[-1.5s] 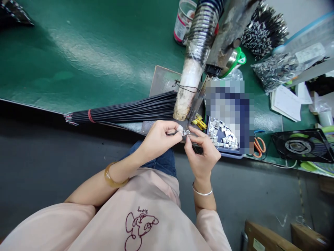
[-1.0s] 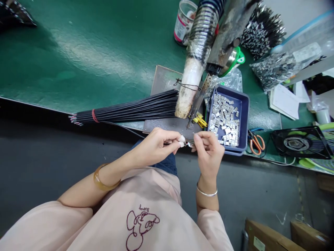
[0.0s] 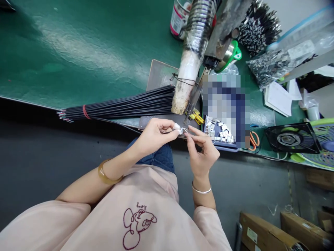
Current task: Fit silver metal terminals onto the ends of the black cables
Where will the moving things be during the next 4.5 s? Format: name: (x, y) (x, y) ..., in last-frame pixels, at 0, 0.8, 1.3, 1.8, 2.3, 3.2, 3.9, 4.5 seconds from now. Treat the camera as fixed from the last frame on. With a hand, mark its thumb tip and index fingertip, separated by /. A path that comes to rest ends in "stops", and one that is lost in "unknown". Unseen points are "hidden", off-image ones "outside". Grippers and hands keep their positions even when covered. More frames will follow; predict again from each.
silver metal terminal: (185, 130) (185, 127) (179, 153) hidden hidden hidden hidden hidden
silver metal terminal: hidden hidden hidden (226, 131) (209, 144) (184, 132) (182, 132) (189, 130)
thin solder wire: hidden (213, 139) (235, 152) (235, 109) hidden hidden (210, 138) hidden
left hand: (181, 133)/(179, 138) (182, 129)/(179, 133) (175, 155)/(175, 159) (168, 115)/(169, 120) (176, 139)/(180, 139) (179, 136)/(178, 140) (178, 139)/(179, 141) (180, 134)/(178, 138)
right hand: (188, 138)/(188, 137) (187, 138)/(189, 141) (215, 166)/(217, 159) (222, 125)/(220, 127) (212, 140)/(214, 144) (187, 139)/(183, 134) (183, 139)/(182, 140) (190, 139)/(190, 137)

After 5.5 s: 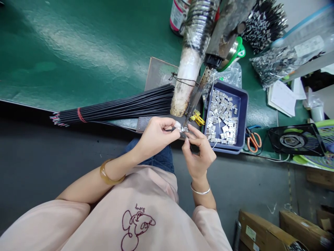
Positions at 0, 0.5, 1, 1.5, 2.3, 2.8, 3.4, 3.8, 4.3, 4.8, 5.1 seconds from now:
silver metal terminal: (185, 129) (185, 128) (185, 129) (185, 130) (185, 132) (185, 127) (186, 132) (182, 142) (183, 140) (185, 134) (186, 128)
left hand: (179, 132)/(177, 136) (179, 131)/(177, 136) (180, 131)/(177, 137) (179, 132)/(177, 137) (179, 134)/(177, 139) (180, 130)/(177, 137) (181, 134)/(177, 140) (177, 144)/(171, 156) (177, 149)/(178, 150) (182, 136)/(178, 141) (183, 132)/(180, 134)
right hand: (186, 141)/(185, 143) (186, 139)/(187, 142) (187, 138)/(187, 141) (187, 140)/(186, 142) (185, 141)/(184, 144) (187, 135)/(186, 138) (187, 139)/(184, 139) (192, 143)/(192, 141) (181, 146)/(180, 147) (193, 143)/(193, 141) (187, 137)/(187, 138)

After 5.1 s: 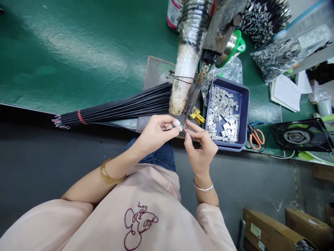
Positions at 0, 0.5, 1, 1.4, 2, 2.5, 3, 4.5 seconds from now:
silver metal terminal: (185, 127) (184, 128) (184, 129) (184, 127) (180, 149) hidden hidden hidden
silver metal terminal: hidden hidden hidden hidden hidden hidden (225, 134) (182, 136)
thin solder wire: hidden hidden (216, 141) (227, 139) (244, 137) (235, 109) (232, 108) hidden
left hand: (182, 131)/(180, 132) (181, 131)/(178, 133) (181, 132)/(177, 136) (181, 131)/(179, 132) (175, 154)/(176, 156) (167, 114)/(169, 118) (170, 131)/(176, 130) (176, 139)/(175, 146)
right hand: (186, 135)/(186, 137) (187, 136)/(186, 138) (187, 140)/(186, 142) (186, 139)/(185, 142) (227, 156)/(229, 150) (225, 127)/(225, 130) (232, 127)/(233, 132) (185, 143)/(183, 142)

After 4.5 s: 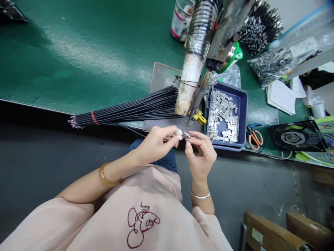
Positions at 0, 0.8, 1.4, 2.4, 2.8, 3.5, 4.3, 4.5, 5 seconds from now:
silver metal terminal: (186, 135) (188, 130) (189, 127) (188, 129) (189, 131) (188, 129) (189, 138) stops
left hand: (181, 138)/(180, 144) (184, 132)/(180, 139) (184, 130)/(183, 133) (185, 132)/(185, 136) (183, 133)/(180, 138) (183, 131)/(182, 136) (185, 143)/(185, 140) (179, 141)/(184, 136) (180, 141)/(181, 138)
right hand: (189, 141)/(188, 141) (189, 140)/(189, 142) (191, 136)/(189, 138) (190, 137)/(189, 138) (190, 136)/(189, 136) (190, 137)/(189, 138) (199, 142)/(197, 141) (187, 142)/(187, 143) (189, 139)/(186, 147)

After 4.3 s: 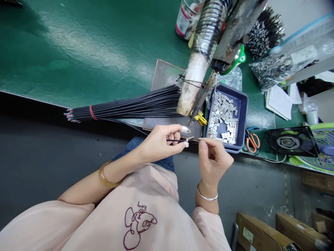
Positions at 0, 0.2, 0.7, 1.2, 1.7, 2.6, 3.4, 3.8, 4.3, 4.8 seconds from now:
silver metal terminal: (190, 138) (190, 137) (189, 135) (190, 132) (189, 127) (184, 150) hidden hidden hidden hidden
silver metal terminal: hidden hidden hidden hidden hidden hidden (234, 129) (195, 134) (188, 131) (188, 132)
thin solder wire: (217, 145) (217, 147) (212, 143) hidden hidden (242, 145) (232, 112) hidden hidden hidden
left hand: (185, 143)/(185, 140) (179, 141)/(185, 136) (180, 141)/(181, 138) (186, 134)/(180, 138) (186, 130)/(185, 133) (180, 151)/(178, 156) (177, 130)/(178, 133) (184, 136)/(183, 141) (184, 137)/(185, 140) (184, 137)/(182, 142)
right hand: (199, 143)/(197, 142) (187, 143)/(187, 143) (189, 139)/(186, 148) (196, 144)/(197, 140) (191, 136)/(190, 138) (231, 153)/(237, 147) (233, 126)/(232, 128) (198, 139)/(198, 138) (190, 139)/(188, 137) (190, 141)/(190, 139)

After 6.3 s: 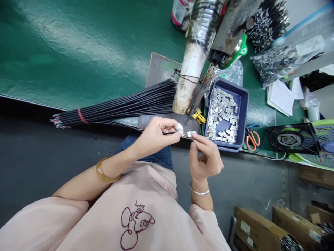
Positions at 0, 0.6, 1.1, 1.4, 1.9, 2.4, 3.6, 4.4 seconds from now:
silver metal terminal: (190, 134) (184, 134) (196, 130) (198, 132) (186, 130) (185, 128) (189, 124) (187, 129)
left hand: (183, 135)/(181, 139) (182, 138)/(179, 134) (180, 136)/(181, 130) (181, 135)/(179, 141) (180, 132)/(178, 138) (180, 131)/(180, 135) (181, 128)/(176, 134) (182, 132)/(179, 137)
right hand: (191, 144)/(192, 144) (196, 137)/(196, 139) (197, 141)/(197, 141) (200, 142)/(202, 143) (189, 141)/(189, 143) (188, 140)/(187, 144) (188, 135)/(187, 137) (188, 138)/(186, 137)

